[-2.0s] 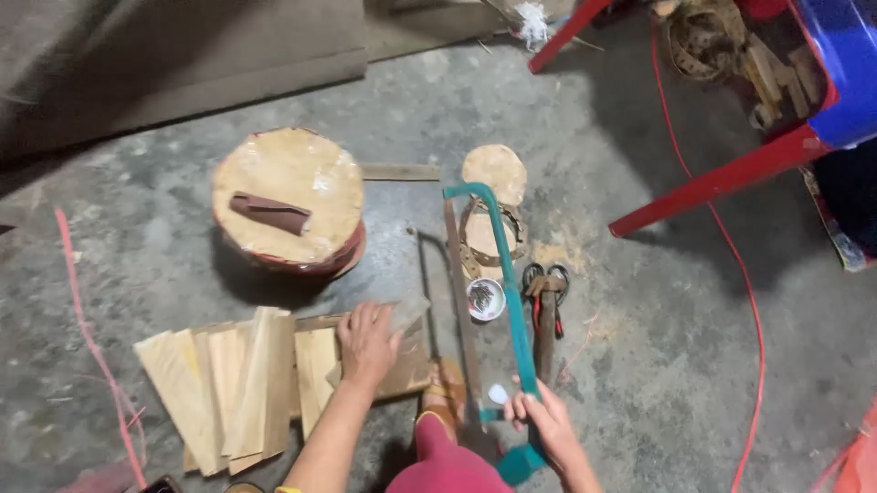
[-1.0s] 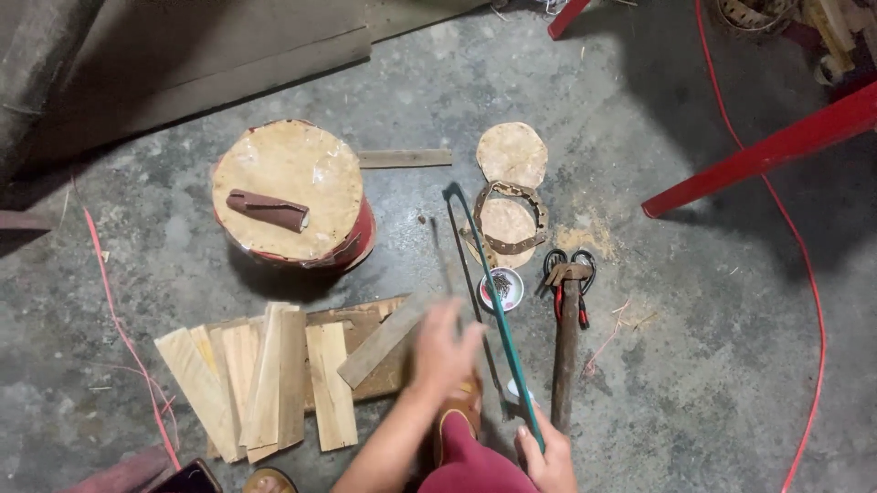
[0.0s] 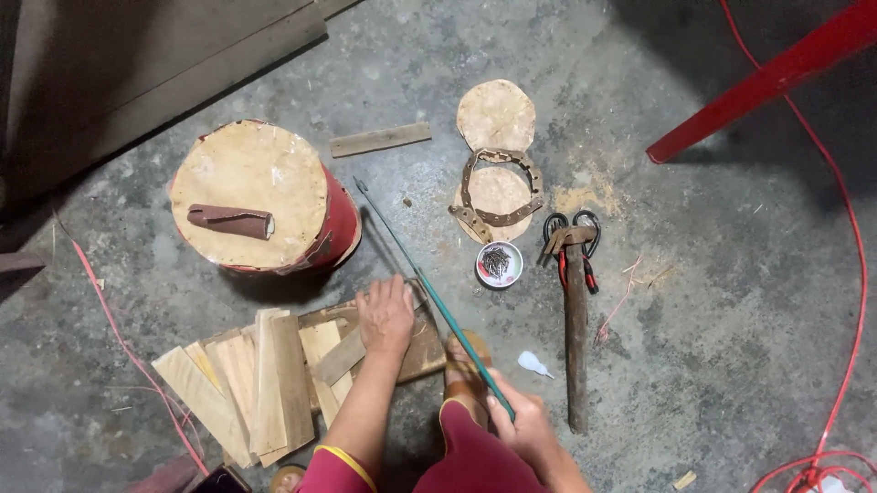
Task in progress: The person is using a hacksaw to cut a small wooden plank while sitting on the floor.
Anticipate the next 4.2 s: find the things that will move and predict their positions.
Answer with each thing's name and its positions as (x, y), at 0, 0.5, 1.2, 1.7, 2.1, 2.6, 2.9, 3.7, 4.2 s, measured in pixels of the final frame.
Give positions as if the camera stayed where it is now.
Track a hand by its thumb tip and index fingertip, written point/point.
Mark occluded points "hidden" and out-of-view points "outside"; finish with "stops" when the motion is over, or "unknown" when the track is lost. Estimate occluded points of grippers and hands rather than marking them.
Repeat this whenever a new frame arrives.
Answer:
green-framed hacksaw: (436, 301) (426, 295) (433, 301) (437, 306) (454, 325) (442, 296) (441, 296) (415, 281) (430, 297)
red drum with hide top: (259, 200) (259, 200) (259, 200) (259, 200) (259, 200) (259, 200) (242, 202) (197, 198) (197, 198)
left hand: (407, 290)/(400, 278) (400, 286)/(395, 279) (399, 286)/(396, 293) (400, 286)/(397, 292) (399, 284)/(397, 291) (389, 278)/(393, 270) (336, 243)/(345, 224) (395, 292)/(390, 300) (396, 291)/(392, 300)
right hand: (492, 398)/(485, 366) (485, 389)/(476, 361) (490, 392)/(486, 364) (489, 393)/(480, 367) (508, 432)/(509, 399) (496, 392)/(492, 366) (496, 391)/(493, 363) (472, 370)/(464, 337) (484, 391)/(481, 363)

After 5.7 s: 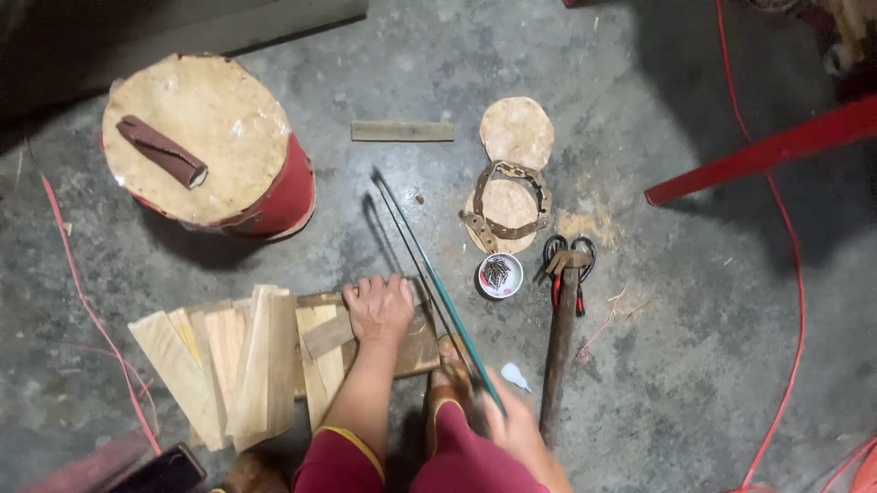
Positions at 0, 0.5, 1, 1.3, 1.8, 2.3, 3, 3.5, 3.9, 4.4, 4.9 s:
green-framed hacksaw: (441, 290) (409, 233) (441, 277) (427, 260) (414, 229) (472, 328) (406, 232) (411, 238) (472, 321) (403, 219) (444, 292)
right hand: (487, 398)/(483, 367) (454, 330)/(448, 304) (486, 386)/(480, 355) (472, 370)/(469, 340) (457, 323)/(450, 298) (527, 451)/(522, 422) (454, 328)/(448, 302) (461, 329)/(454, 302) (522, 436)/(517, 406) (456, 316)/(452, 294) (496, 391)/(484, 366)

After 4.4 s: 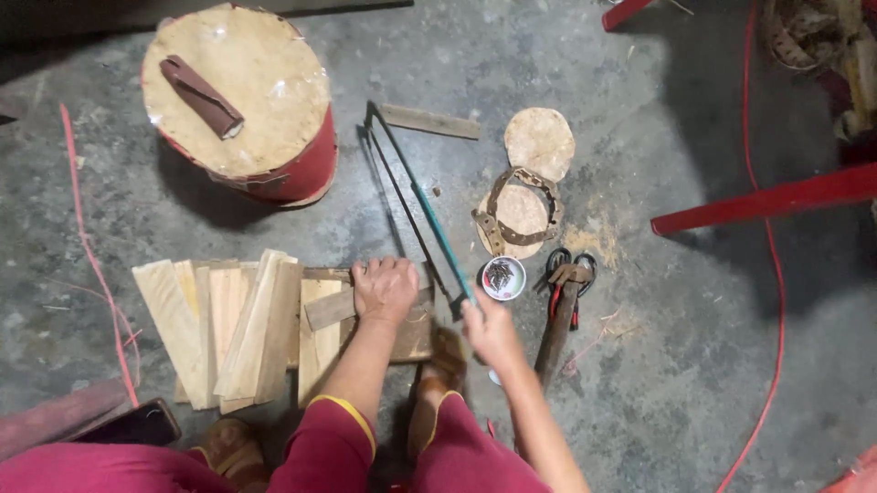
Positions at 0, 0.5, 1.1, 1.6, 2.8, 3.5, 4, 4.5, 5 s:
green-framed hacksaw: (426, 207) (456, 284) (476, 314) (423, 209) (452, 281) (455, 286) (461, 302) (432, 212) (454, 267)
right hand: (465, 310)/(463, 288) (495, 388)/(485, 362) (506, 432)/(510, 405) (462, 309)/(458, 284) (488, 386)/(479, 357) (492, 391)/(481, 363) (496, 419)/(493, 384) (466, 317)/(464, 291) (486, 375)/(484, 344)

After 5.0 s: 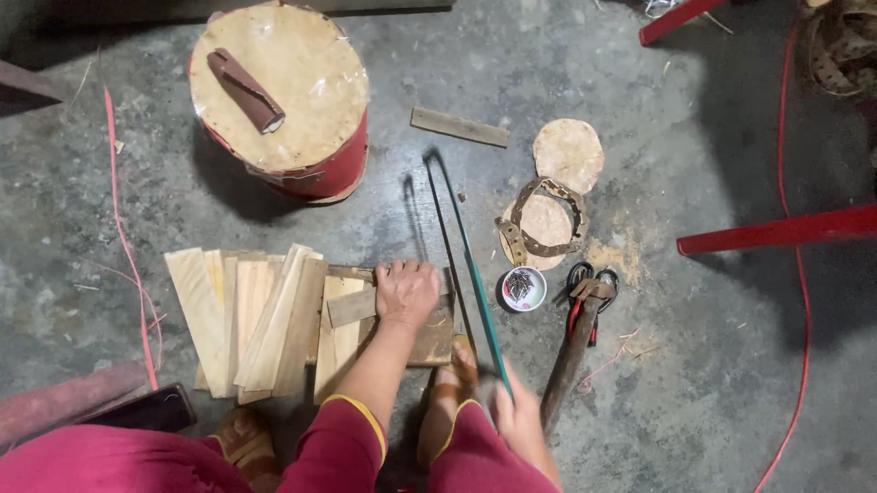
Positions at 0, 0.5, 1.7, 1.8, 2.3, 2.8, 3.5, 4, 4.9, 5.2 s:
green-framed hacksaw: (476, 274) (492, 312) (454, 218) (464, 262) (457, 206) (476, 302) (476, 299) (481, 303) (496, 324) (506, 321)
right hand: (501, 386)/(500, 354) (518, 443)/(521, 416) (482, 321)/(480, 293) (489, 375)/(490, 342) (482, 310)/(479, 286) (505, 419)/(499, 386) (503, 415)/(501, 381) (503, 427)/(504, 392) (531, 452)/(532, 424) (550, 444)/(546, 414)

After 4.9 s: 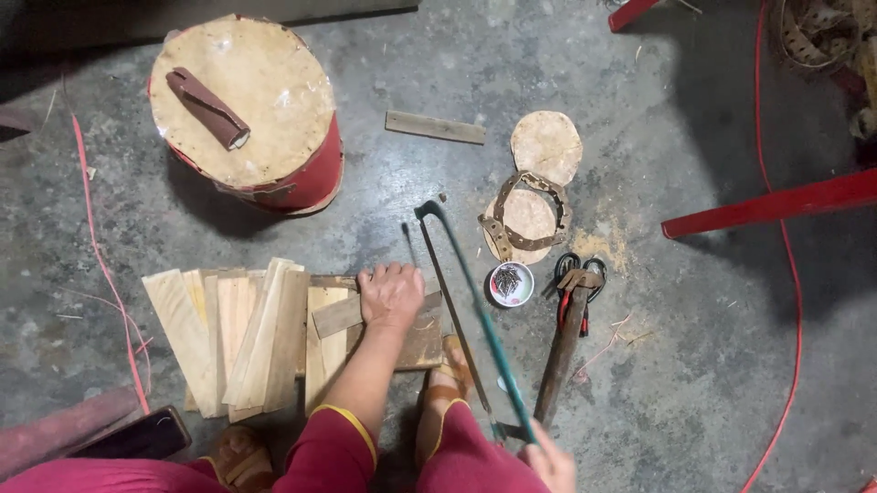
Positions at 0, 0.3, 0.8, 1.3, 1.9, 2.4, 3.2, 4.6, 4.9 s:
green-framed hacksaw: (488, 322) (496, 319) (490, 331) (479, 314) (459, 296) (443, 243) (438, 210) (434, 225) (439, 218)
left hand: (413, 274)/(410, 284) (430, 282)/(411, 278) (434, 290)/(422, 280) (419, 269)/(408, 293) (416, 266)/(407, 286) (416, 266)/(408, 284) (413, 272)/(411, 290) (420, 269)/(408, 278) (419, 267)/(408, 279)
right hand: (531, 448)/(531, 420) (548, 439)/(543, 409) (541, 448)/(528, 435) (540, 430)/(533, 400) (509, 407)/(504, 376) (468, 352)/(468, 323) (468, 308)/(463, 282) (465, 328)/(464, 303) (469, 322)/(467, 295)

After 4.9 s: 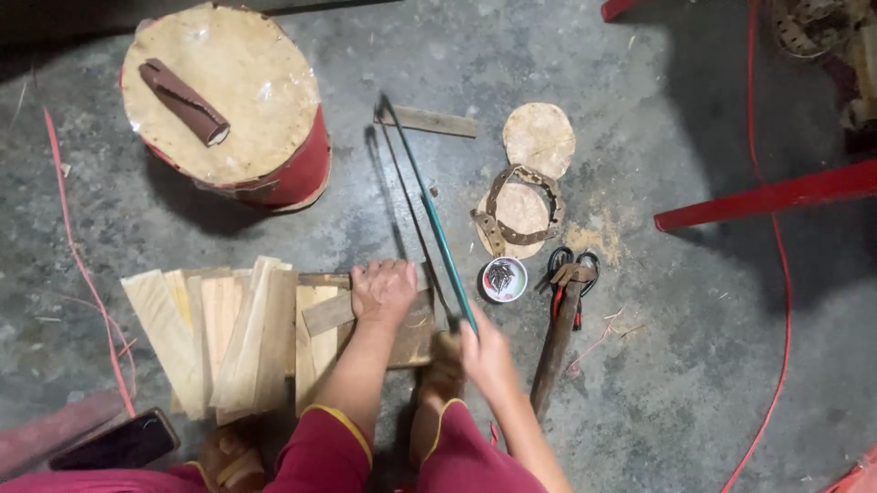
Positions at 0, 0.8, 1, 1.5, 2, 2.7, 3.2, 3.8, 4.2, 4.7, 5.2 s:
green-framed hacksaw: (433, 215) (435, 224) (477, 314) (417, 207) (470, 294) (466, 284) (426, 195) (434, 205) (477, 312) (443, 231) (451, 252)
right hand: (463, 322)/(462, 294) (471, 332)/(465, 304) (511, 436)/(511, 405) (455, 301)/(452, 277) (501, 413)/(497, 381) (502, 404)/(500, 370) (461, 294)/(456, 273) (466, 308)/(466, 284) (509, 432)/(505, 400) (485, 335)/(480, 307) (490, 356)/(487, 330)

